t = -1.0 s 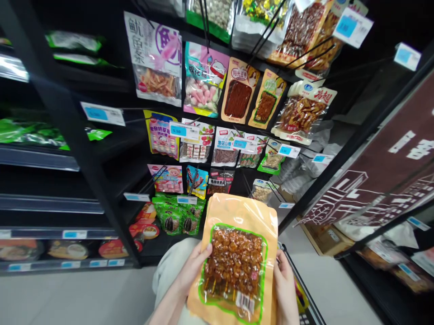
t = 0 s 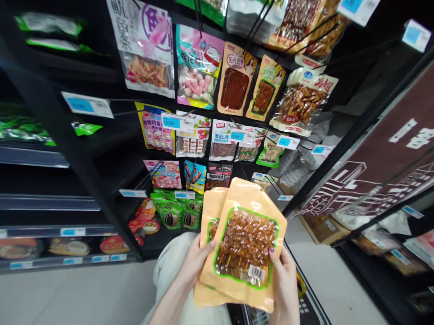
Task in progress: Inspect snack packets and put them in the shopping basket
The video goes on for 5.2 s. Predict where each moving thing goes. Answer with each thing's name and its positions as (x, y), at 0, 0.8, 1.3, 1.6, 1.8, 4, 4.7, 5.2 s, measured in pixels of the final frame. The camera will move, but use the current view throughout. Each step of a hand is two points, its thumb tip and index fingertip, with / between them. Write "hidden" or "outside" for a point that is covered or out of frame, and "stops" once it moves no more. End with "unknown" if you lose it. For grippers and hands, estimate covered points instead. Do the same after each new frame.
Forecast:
orange skewer snack packet: (245, 244) (278, 262) (264, 264) (258, 266) (256, 266) hidden hidden hidden
orange skewer snack packet: (210, 244) (195, 228) (188, 230) (189, 229) (192, 229) (228, 241) (232, 247) (231, 249)
orange skewer snack packet: hidden (219, 224) (206, 228) (209, 228) (211, 229) hidden hidden hidden
left hand: (217, 239)/(217, 230) (188, 221)/(199, 222) (184, 224)/(197, 219) (186, 224)/(197, 218) (185, 225)/(197, 219) (214, 229)/(210, 220) (219, 238)/(218, 229) (218, 239)/(218, 230)
right hand: (270, 249)/(268, 242) (290, 268)/(293, 267) (271, 272)/(272, 271) (265, 272)/(267, 269) (262, 270)/(265, 267) unknown

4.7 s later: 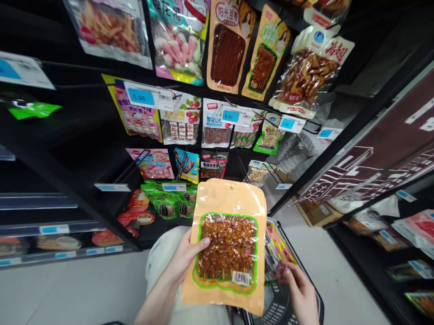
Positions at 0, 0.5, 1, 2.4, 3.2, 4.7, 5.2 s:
orange skewer snack packet: (227, 246) (225, 248) (225, 250) (230, 250) (274, 242) (255, 247) (250, 243)
left hand: (212, 238)/(211, 226) (211, 239)/(211, 227) (211, 239)/(211, 225) (211, 242)/(211, 224) (183, 221)/(177, 208) (185, 219)/(179, 208) (190, 216)/(184, 206)
right hand: (284, 268)/(279, 264) (261, 254)/(265, 237) (246, 251)/(249, 240) unknown

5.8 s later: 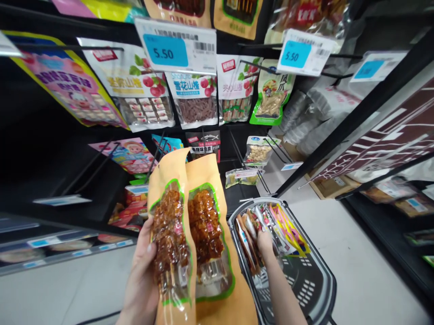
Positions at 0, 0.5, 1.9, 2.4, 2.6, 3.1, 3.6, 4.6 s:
orange skewer snack packet: (172, 240) (181, 237) (189, 231) (201, 236) (210, 245) (208, 268) (199, 282) (344, 238)
orange skewer snack packet: (212, 238) (219, 237) (224, 235) (239, 238) (255, 247) hidden hidden (175, 252)
left hand: (155, 238)/(149, 219) (165, 233)/(159, 215) (177, 226)/(167, 211) (185, 231)/(176, 212) (190, 238)/(183, 216) (188, 264)/(184, 234) (175, 281)/(176, 244) (152, 258)/(152, 236)

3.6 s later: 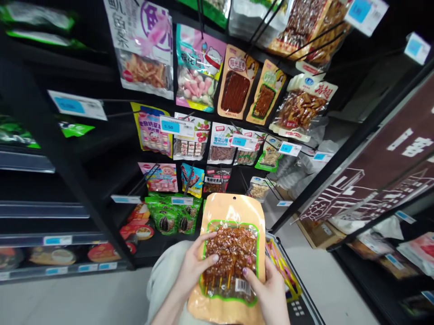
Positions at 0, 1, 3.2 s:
orange skewer snack packet: (229, 260) (314, 245) (259, 265)
left hand: (218, 254)/(214, 235) (201, 241)/(198, 229) (195, 241)/(195, 226)
right hand: (245, 267)/(247, 260) (322, 263)/(327, 262) (261, 262)/(263, 261)

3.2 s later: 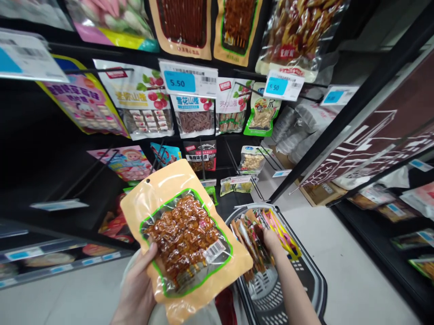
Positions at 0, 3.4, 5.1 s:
orange skewer snack packet: (185, 239) (204, 255) (174, 287)
left hand: (159, 246)/(159, 226) (177, 252)/(187, 233) outside/(149, 279)
right hand: (260, 234)/(262, 232) (231, 265)/(232, 255) unknown

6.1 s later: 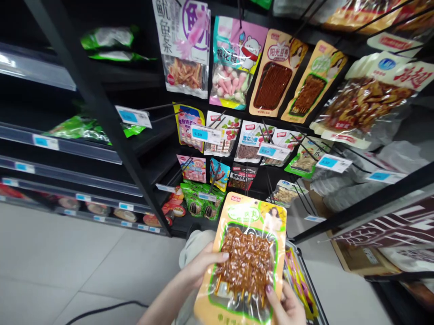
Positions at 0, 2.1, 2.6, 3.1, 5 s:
orange skewer snack packet: (245, 264) (236, 254) (235, 256) (267, 283) (279, 264)
right hand: (267, 286)/(266, 280) (256, 262)/(255, 256) (252, 265)/(253, 270) (283, 299)/(279, 294) (280, 271)/(283, 270)

